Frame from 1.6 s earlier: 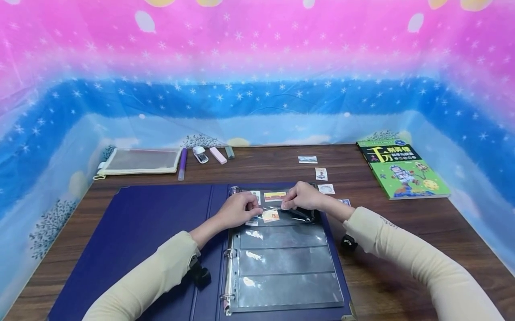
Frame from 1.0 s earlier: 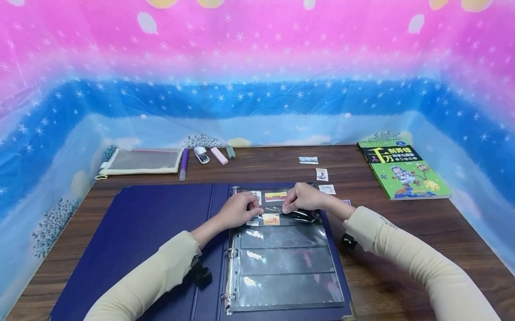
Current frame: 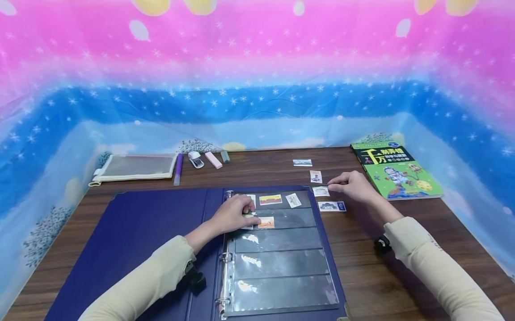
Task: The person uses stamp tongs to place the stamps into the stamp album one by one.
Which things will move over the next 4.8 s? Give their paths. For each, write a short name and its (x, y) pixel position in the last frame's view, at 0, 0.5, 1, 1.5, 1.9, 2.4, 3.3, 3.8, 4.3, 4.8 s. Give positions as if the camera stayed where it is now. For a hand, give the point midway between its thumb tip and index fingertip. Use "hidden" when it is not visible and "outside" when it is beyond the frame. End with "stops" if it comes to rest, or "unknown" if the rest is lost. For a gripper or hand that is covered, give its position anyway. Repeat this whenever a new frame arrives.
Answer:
metal stamp tongs: (326, 185) (333, 189) (331, 190) (328, 179) (297, 196) (295, 207) (296, 208) (295, 209) (294, 211) (306, 181)
white stamp with gray picture: (320, 191) (320, 191) (322, 192) (318, 181) (287, 201) (286, 212) (286, 216) (287, 218) stops
left hand: (253, 214) (260, 213) stops
right hand: (320, 184) (328, 188) (326, 188) (323, 179) (293, 194) (292, 204) (291, 205) (288, 206) (289, 207) (302, 180)

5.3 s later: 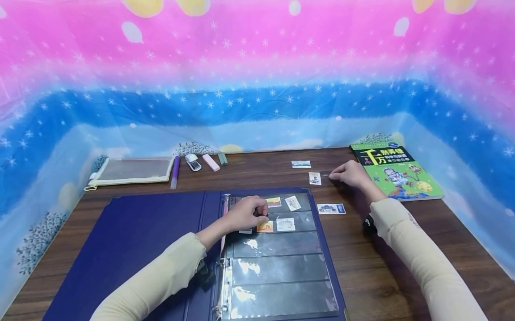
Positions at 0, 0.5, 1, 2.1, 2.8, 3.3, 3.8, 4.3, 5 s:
metal stamp tongs: (327, 177) (321, 174) (320, 174) (313, 175) (310, 172) (304, 201) (310, 210) stops
upright portrait stamp: (315, 178) (315, 178) (312, 178) (306, 180) (302, 176) (295, 207) (300, 214) (302, 213) (302, 218)
left hand: (261, 215) (261, 215) (262, 215) (261, 216) (266, 214) (277, 215) stops
right hand: (323, 174) (317, 173) (316, 174) (308, 173) (307, 171) (300, 200) (306, 206) stops

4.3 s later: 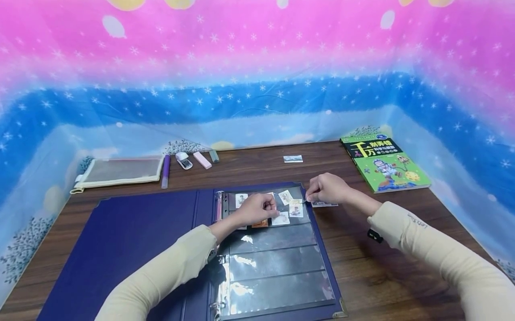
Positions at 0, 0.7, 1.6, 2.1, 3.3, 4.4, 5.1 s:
metal stamp tongs: (305, 202) (303, 204) (302, 203) (312, 189) (338, 199) (328, 176) (267, 208)
wide blue and white stamp: (324, 204) (324, 204) (324, 204) (324, 204) (324, 204) (311, 181) (252, 215)
left hand: (271, 210) (270, 211) (271, 211) (266, 211) (244, 241) (245, 235) (240, 227)
right hand: (299, 197) (297, 200) (296, 199) (307, 188) (332, 197) (322, 177) (262, 205)

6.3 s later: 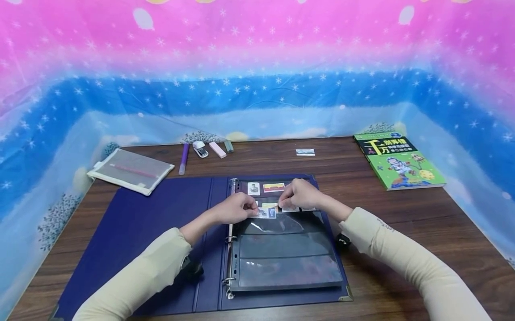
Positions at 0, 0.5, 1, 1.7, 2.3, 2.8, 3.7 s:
metal stamp tongs: (278, 207) (274, 213) (274, 215) (306, 161) (317, 152) (316, 152) (303, 204)
wide blue and white stamp: (265, 213) (261, 221) (259, 224) stops
narrow pale blue landscape stamp: (305, 152) (305, 152) (305, 152) (305, 152) (305, 152) (304, 152) (290, 208)
right hand: (274, 203) (271, 209) (270, 212) (301, 163) (313, 151) (311, 151) (298, 201)

